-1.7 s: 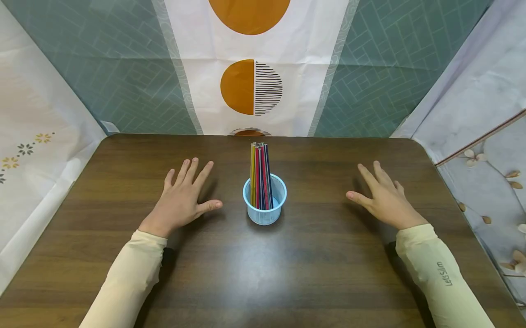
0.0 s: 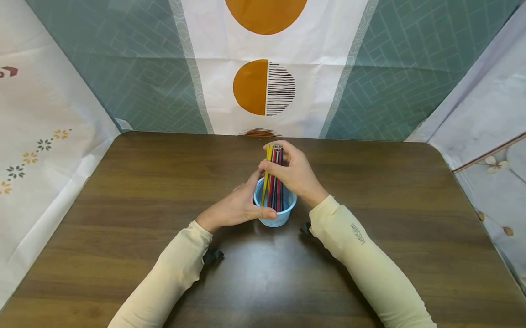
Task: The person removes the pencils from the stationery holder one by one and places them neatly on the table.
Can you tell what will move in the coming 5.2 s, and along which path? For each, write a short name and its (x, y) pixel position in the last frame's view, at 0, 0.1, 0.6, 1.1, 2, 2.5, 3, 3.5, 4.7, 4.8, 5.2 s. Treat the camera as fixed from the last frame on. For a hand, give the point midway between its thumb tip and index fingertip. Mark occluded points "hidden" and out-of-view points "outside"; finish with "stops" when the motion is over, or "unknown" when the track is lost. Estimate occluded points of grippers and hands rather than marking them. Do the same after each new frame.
dark blue pencil: hidden hidden hidden (284, 181) (301, 179) (305, 166) (310, 159) (315, 153) (340, 164) (339, 169) (331, 180)
right hand: (260, 156) (262, 155) (269, 151) (266, 154) (294, 159) (311, 153) (313, 142) (317, 128) (339, 128) (338, 134) (330, 149)

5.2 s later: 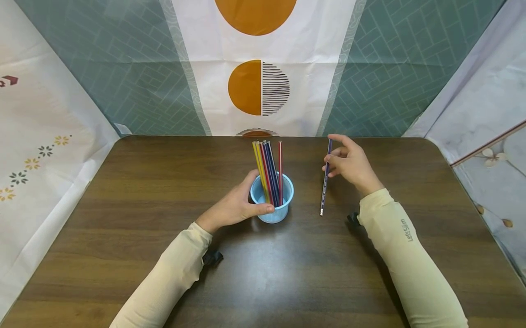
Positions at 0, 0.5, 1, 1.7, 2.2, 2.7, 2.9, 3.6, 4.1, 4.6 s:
dark blue pencil: (326, 177) (322, 189) (319, 200) stops
red pencil: (280, 171) (280, 171) (280, 171) (280, 171) (280, 171) (280, 171) (280, 171) (295, 167) (306, 160) (320, 153)
right hand: (325, 147) (320, 160) (314, 171) (313, 174) (312, 173) (290, 149) (281, 149) (300, 137) (321, 124) (343, 117)

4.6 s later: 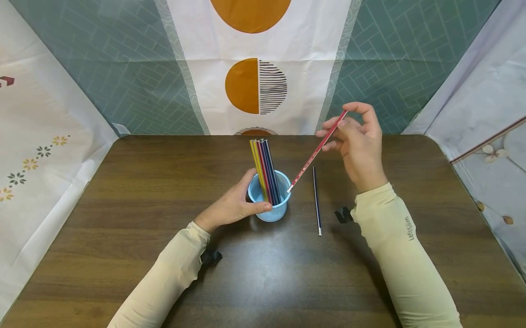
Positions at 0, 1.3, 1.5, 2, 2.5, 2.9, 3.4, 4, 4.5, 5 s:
red pencil: (317, 151) (334, 182) (333, 186) (332, 198) stops
right hand: (340, 115) (332, 146) (331, 152) (326, 163) (325, 168) (324, 169) (324, 170) (309, 152) (265, 152) (274, 148)

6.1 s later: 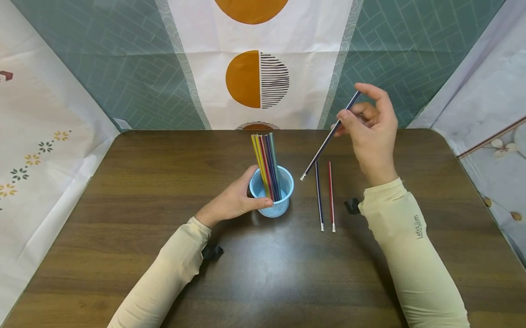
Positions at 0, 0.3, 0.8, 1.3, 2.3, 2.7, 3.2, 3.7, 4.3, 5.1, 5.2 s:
dark blue pencil: (330, 135) (335, 134) (348, 134) (355, 147) (351, 182) (349, 189) stops
right hand: (346, 99) (349, 99) (362, 98) (357, 110) (347, 151) (345, 158) (343, 163) (342, 163) (342, 159) (287, 141) (279, 142)

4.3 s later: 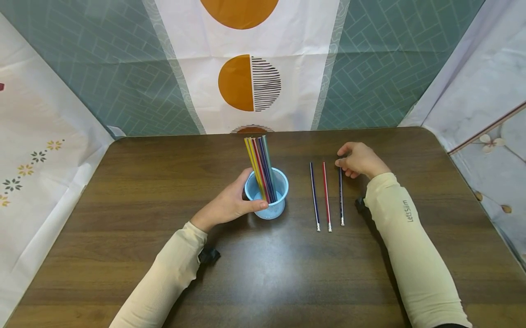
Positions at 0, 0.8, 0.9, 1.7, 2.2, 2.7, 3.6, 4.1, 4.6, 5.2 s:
teal pencil: (270, 166) (270, 166) (270, 166) (274, 168) (285, 165) (296, 153) (339, 142) (343, 145) (354, 157) (358, 179)
right hand: (336, 159) (279, 143) (272, 143) (269, 148) (286, 138) (312, 119) (349, 99) (349, 101) (350, 118) (353, 145)

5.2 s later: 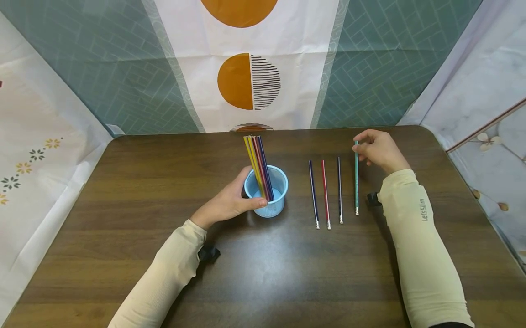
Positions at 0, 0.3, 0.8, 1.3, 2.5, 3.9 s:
teal pencil: (357, 178) (356, 182) (357, 188) (353, 188) (349, 166) (349, 166)
dark blue pencil: (266, 167) (266, 167) (266, 167) (266, 167) (266, 167) (284, 164)
right hand: (352, 143) (352, 149) (350, 156) (348, 157) (276, 142) (283, 134)

